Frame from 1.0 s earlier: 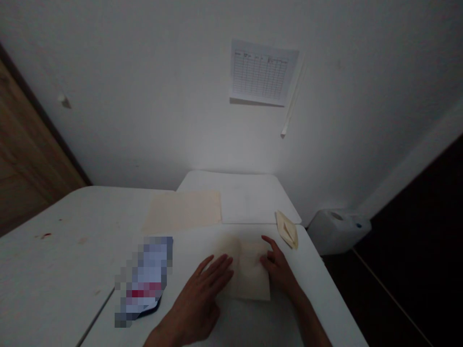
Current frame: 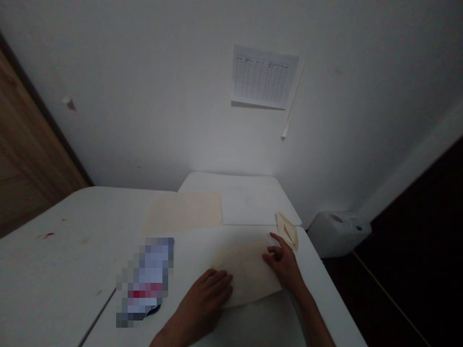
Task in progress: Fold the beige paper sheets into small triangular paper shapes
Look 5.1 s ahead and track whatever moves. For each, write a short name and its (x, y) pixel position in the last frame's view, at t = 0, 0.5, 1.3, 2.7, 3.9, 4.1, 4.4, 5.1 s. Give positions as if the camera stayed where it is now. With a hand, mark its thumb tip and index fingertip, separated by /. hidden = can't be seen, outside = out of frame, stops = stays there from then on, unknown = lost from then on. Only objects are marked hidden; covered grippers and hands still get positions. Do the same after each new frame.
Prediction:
beige paper sheet: (245, 275) (240, 275) (239, 274) (238, 273) (240, 268) (240, 268) (235, 268) (233, 266)
left hand: (217, 303)/(235, 292) (216, 301)/(236, 291) (212, 302)/(231, 298) (215, 290)/(227, 285) (236, 262)/(235, 264) (235, 262)/(235, 264) (228, 261)/(227, 263) (226, 262)/(229, 260)
right hand: (265, 254)/(270, 235) (254, 275)/(244, 276) (254, 288)/(247, 287) (253, 298)/(246, 267) (252, 299)/(247, 266) (251, 299)/(246, 266) (242, 299)/(238, 265) (240, 299)/(235, 270)

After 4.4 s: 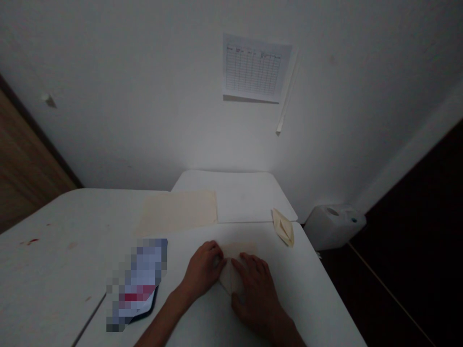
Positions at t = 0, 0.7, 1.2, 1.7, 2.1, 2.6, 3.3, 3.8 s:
left hand: (223, 260)/(223, 262) (222, 261)/(225, 258) (222, 261)/(225, 258) (223, 261)/(225, 259) (222, 261)/(225, 258) (223, 260)/(225, 259) (216, 274)/(226, 272) (216, 302)/(229, 300)
right hand: (238, 297)/(233, 263) (236, 297)/(230, 268) (234, 292)/(228, 268) (232, 276)/(227, 264) (231, 288)/(228, 261) (231, 297)/(227, 260) (231, 301)/(228, 260) (228, 298)/(228, 260)

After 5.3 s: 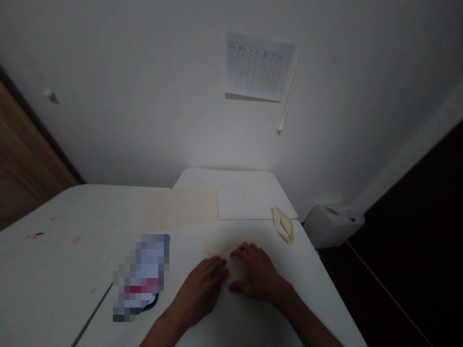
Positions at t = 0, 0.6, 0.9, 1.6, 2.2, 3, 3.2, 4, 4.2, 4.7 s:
left hand: (216, 284)/(230, 274) (216, 283)/(230, 274) (216, 284)/(230, 274) (218, 287)/(231, 288) (218, 289)/(228, 291) (205, 269)/(212, 264) (202, 267)/(208, 261) (211, 276)/(222, 271) (217, 272)/(221, 274) (219, 270)/(224, 265)

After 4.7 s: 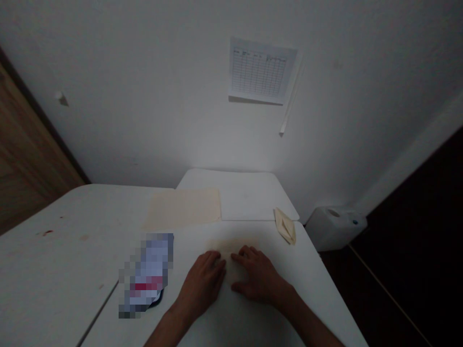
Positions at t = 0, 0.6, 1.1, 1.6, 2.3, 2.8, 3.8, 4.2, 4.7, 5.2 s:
beige paper sheet: (231, 263) (232, 264) (233, 264) (232, 263) (231, 264) (231, 264) (233, 264) (239, 265) stops
left hand: (222, 270)/(226, 265) (219, 276)/(231, 266) (219, 275)/(232, 266) (220, 286)/(231, 286) (206, 272)/(217, 264) (201, 266)/(205, 257) (225, 271)/(225, 261) (222, 273)/(229, 257) (222, 276)/(236, 267) (223, 277)/(236, 273)
right hand: (234, 292)/(231, 257) (235, 292)/(232, 256) (234, 292)/(231, 257) (234, 290)/(231, 257) (234, 291)/(231, 257) (234, 292)/(231, 257) (237, 291)/(233, 256) (260, 298)/(251, 268) (264, 301)/(251, 277) (268, 282)/(257, 272)

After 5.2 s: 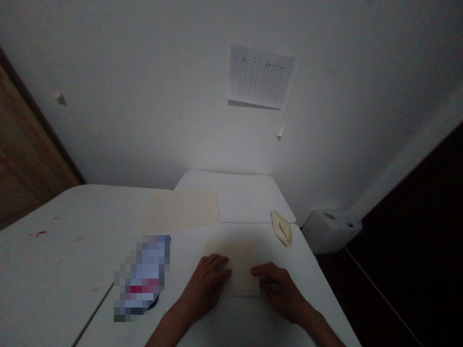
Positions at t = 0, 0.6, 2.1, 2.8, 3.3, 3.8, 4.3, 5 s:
left hand: (219, 279)/(233, 275) (223, 281)/(233, 273) (222, 260)/(221, 260) stops
right hand: (265, 284)/(254, 274) (257, 283)/(253, 285) (239, 285)/(236, 292) (231, 291)/(232, 293) (232, 290)/(233, 294) (231, 291)/(232, 291) (231, 294)/(225, 277) (231, 291)/(227, 271)

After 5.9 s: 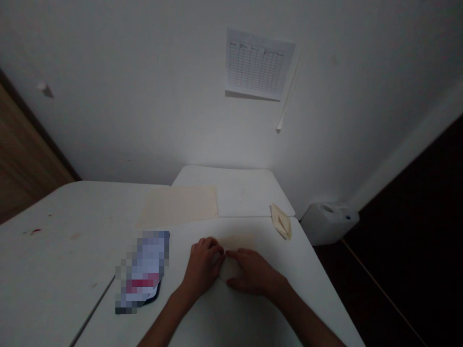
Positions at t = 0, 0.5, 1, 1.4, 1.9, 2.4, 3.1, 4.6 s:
left hand: (221, 255)/(224, 254) (215, 293)/(228, 287) (200, 271)/(210, 265) (196, 265)/(200, 254) (204, 277)/(219, 266) (204, 275)/(221, 267) (213, 272)/(219, 269) (222, 277)/(229, 259)
right hand: (230, 287)/(226, 256) (227, 285)/(227, 253) (230, 287)/(228, 253) (230, 287)/(227, 252) (230, 287)/(228, 252) (231, 289)/(216, 279) (245, 307)/(232, 300) (253, 274)/(248, 280)

